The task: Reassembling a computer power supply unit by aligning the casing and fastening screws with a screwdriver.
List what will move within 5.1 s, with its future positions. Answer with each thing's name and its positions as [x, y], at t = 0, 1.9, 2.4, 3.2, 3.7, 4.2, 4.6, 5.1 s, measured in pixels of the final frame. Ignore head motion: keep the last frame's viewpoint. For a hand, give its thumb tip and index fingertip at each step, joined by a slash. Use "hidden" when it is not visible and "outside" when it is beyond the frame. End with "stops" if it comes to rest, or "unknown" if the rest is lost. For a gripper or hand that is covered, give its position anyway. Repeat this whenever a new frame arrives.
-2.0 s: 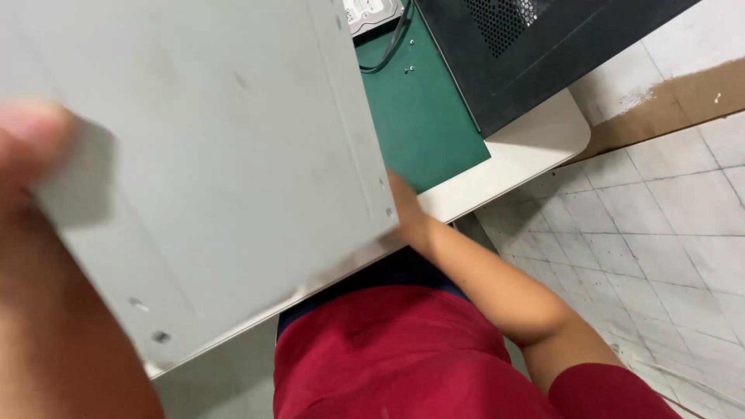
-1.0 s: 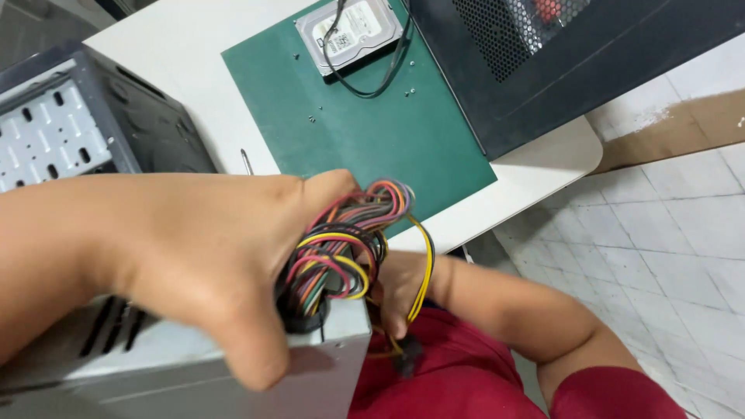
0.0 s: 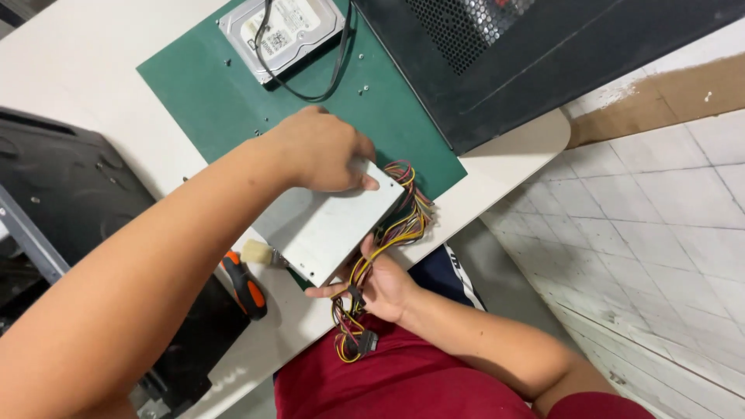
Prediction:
grey power supply unit with cables: [326, 219] hidden [338, 201] [314, 191] [329, 173] [329, 174] [334, 163] [336, 161]
right hand: [369, 231]/[328, 233] [416, 213]/[422, 184] [388, 203]/[413, 182] [379, 229]/[396, 175] [403, 208]/[412, 172] [411, 189]/[405, 169] [401, 186]/[397, 176] [401, 184]/[399, 174]

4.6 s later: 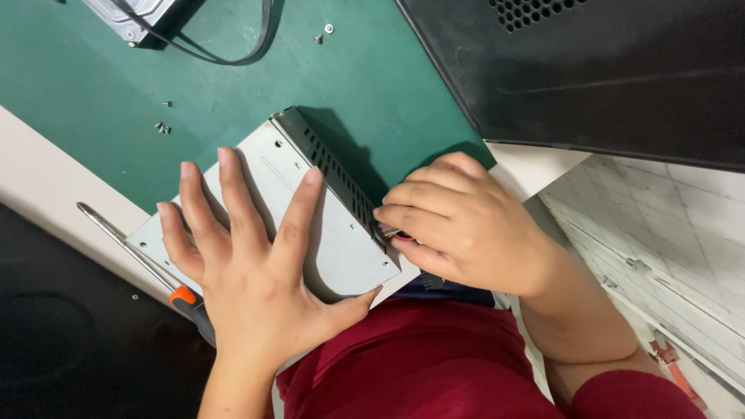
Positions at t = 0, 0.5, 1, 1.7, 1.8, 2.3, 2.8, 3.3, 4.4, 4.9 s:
grey power supply unit with cables: [274, 221] [275, 220] [273, 226] [275, 224] [275, 225] [271, 227] [267, 252] [262, 263] [238, 330] [256, 242]
left hand: [388, 287]/[316, 171] [392, 287]/[319, 168] [390, 278]/[319, 168] [391, 277]/[317, 168] [391, 280]/[318, 169] [390, 289]/[316, 168] [384, 301]/[312, 180] [371, 308]/[313, 206] [238, 298]/[206, 261] [229, 230]/[140, 192]
right hand: [389, 234]/[382, 216] [388, 237]/[383, 220] [392, 246]/[383, 224] [393, 235]/[394, 229] [393, 235]/[394, 229] [381, 235]/[398, 234] [378, 247]/[414, 243] [384, 237]/[388, 229] [264, 297]/[328, 314] [253, 338]/[310, 341]

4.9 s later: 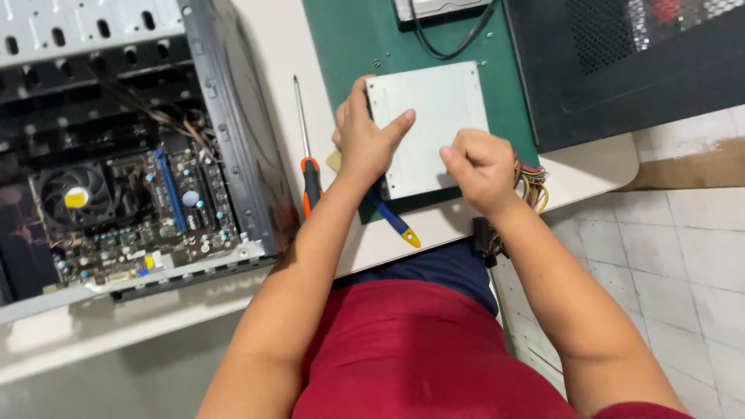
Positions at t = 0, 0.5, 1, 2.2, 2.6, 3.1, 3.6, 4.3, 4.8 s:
orange and black screwdriver: [309, 159] [309, 159] [309, 159] [309, 159] [309, 159] [309, 159] [317, 165] [461, 60] [470, 90]
left hand: [414, 117]/[371, 82] [334, 175]/[329, 145] [436, 191]/[428, 147] [420, 167]/[424, 151] [420, 162]/[425, 145] [425, 156]/[425, 141] [422, 187]/[425, 185] [461, 185]/[428, 146] [391, 83]/[385, 77]
right hand: [442, 144]/[456, 175] [441, 150]/[451, 174] [466, 142]/[473, 163] [513, 33]/[514, 38] [449, 16]/[442, 13] [372, 59]/[367, 64] [325, 197]/[322, 205] [511, 61]/[522, 47] [503, 108]/[526, 100]

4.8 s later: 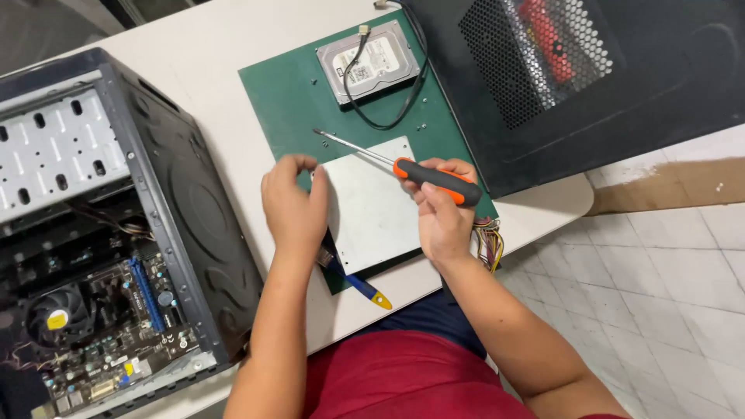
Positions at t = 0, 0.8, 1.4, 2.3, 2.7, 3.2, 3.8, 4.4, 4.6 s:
orange and black screwdriver: [396, 166] [408, 159] [468, 176] [492, 208] [496, 211] [536, 218] [548, 250] stops
small metal screw: hidden hidden hidden [377, 168] [385, 166] [406, 168] [447, 232] [449, 236] [451, 237]
left hand: [322, 172]/[316, 168] [334, 128]/[333, 122] [360, 157]/[362, 153] [370, 167]/[373, 161] [380, 175]/[381, 159] [385, 181]/[390, 162] [430, 248]/[420, 175] [409, 267]/[409, 160] [417, 260]/[412, 157]
right hand: [423, 184]/[444, 171] [437, 178]/[457, 170] [522, 201]/[534, 186] [554, 229]/[572, 209] [555, 242]/[575, 214] [615, 252]/[625, 224] [617, 256]/[651, 234] [606, 249]/[641, 229] [616, 253]/[650, 232]

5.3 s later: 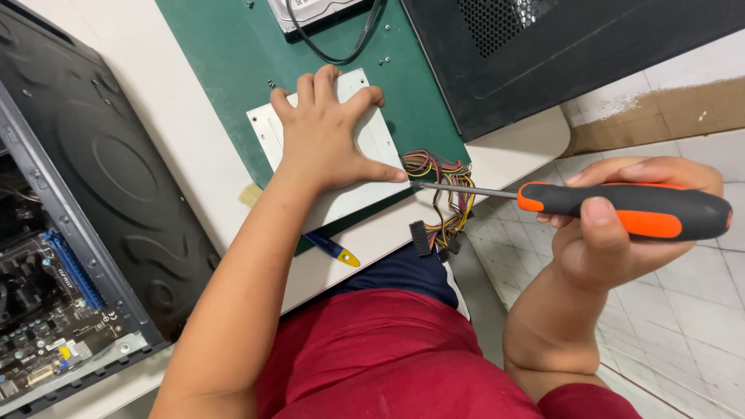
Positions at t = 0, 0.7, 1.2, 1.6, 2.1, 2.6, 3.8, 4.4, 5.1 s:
orange and black screwdriver: [520, 196] [495, 185] [477, 181] [456, 183] [470, 175] [526, 169] [470, 170] [453, 190] [459, 189]
small metal screw: [417, 184] [406, 179] [406, 180] [392, 185] [381, 183] [399, 169] [339, 134] stops
left hand: [405, 181]/[375, 103] [411, 169]/[375, 86] [410, 167]/[374, 88] [395, 139]/[368, 85] [360, 155]/[355, 118] [383, 185]/[395, 157] [329, 132]/[341, 133] [322, 126]/[342, 121] [332, 132]/[340, 126]
right hand: [597, 196]/[635, 172] [552, 184]/[594, 157] [508, 175]/[553, 146] [471, 173]/[516, 146] [518, 159]/[564, 131] [618, 159]/[655, 131] [558, 191]/[588, 159] [524, 230]/[558, 202] [535, 227]/[571, 199]

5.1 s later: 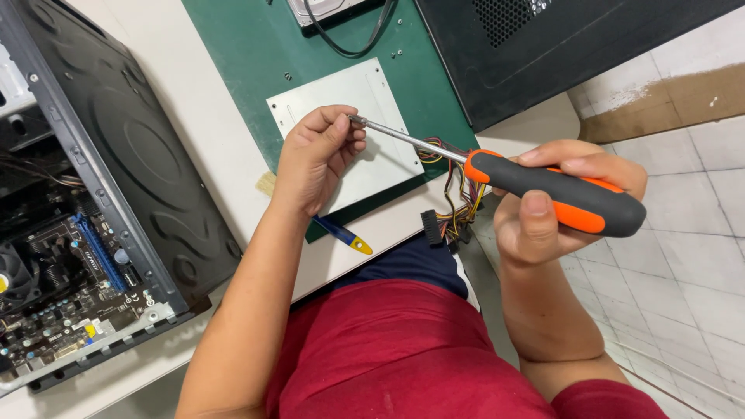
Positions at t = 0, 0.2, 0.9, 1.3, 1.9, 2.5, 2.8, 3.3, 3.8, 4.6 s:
orange and black screwdriver: [469, 163] [469, 162] [474, 158] [537, 155] [589, 153] [531, 178] [511, 171] [501, 172] [500, 172] [497, 160]
small metal screw: [353, 119] [357, 120] [356, 114] [402, 91] [442, 81] [428, 159] [418, 157] [413, 159] [413, 161] [407, 160]
left hand: [346, 119]/[353, 114] [350, 122]/[357, 116] [350, 121]/[359, 107] [371, 142]/[354, 94] [403, 190]/[403, 133] [402, 183]/[400, 137] stops
right hand: [541, 194]/[575, 169] [539, 191]/[576, 167] [543, 186]/[577, 161] [628, 197]/[660, 168] [694, 198]/[719, 171] [605, 184]/[641, 173] [573, 171]/[614, 157] [559, 171]/[598, 153] [556, 170]/[596, 152] [554, 146]/[594, 126]

